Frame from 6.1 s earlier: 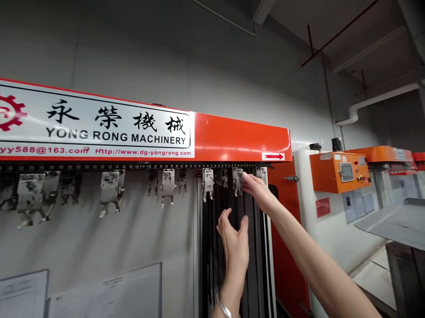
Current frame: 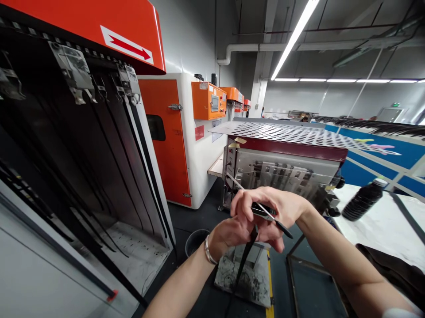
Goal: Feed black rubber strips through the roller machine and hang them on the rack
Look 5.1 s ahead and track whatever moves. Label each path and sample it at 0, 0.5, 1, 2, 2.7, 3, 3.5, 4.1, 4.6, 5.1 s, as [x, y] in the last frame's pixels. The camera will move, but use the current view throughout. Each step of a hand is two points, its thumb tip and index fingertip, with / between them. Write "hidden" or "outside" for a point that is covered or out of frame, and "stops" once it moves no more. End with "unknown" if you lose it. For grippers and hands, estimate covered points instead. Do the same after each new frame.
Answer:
black rubber strip: [244, 258] [229, 244] [225, 245] [238, 227] [240, 229] [240, 231] stops
thin metal rod: [260, 207] [307, 205] [253, 192] [273, 191] [274, 190] [274, 189] [274, 190] [273, 193] [274, 192] [277, 190]
left hand: [258, 214]/[261, 231] [233, 219]/[243, 215] [225, 215]/[228, 214] [233, 203]/[234, 204] [238, 208]/[241, 208] [238, 210]/[239, 209] [239, 210]/[238, 210] [239, 208]/[241, 207] stops
right hand: [268, 248]/[256, 221] [313, 195]/[284, 198] [254, 191]/[257, 201] [277, 188]/[266, 192] [278, 187]/[267, 193] [278, 186]/[267, 192] [280, 186]/[269, 191] [277, 191]/[267, 195] [279, 190]/[270, 193] [281, 188]/[271, 191]

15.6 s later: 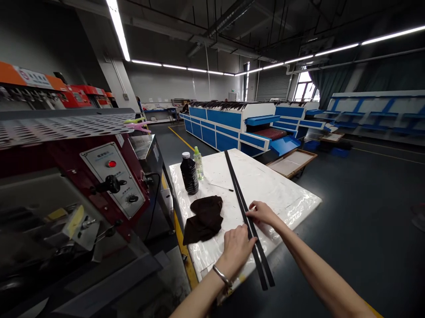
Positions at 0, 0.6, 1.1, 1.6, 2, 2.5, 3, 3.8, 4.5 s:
black rubber strip: [242, 210] [243, 206] [140, 206] outside hidden hidden hidden hidden outside
left hand: [254, 236]/[248, 235] [247, 232]/[251, 238] unknown
right hand: [248, 211]/[249, 209] [239, 182]/[237, 181] unknown

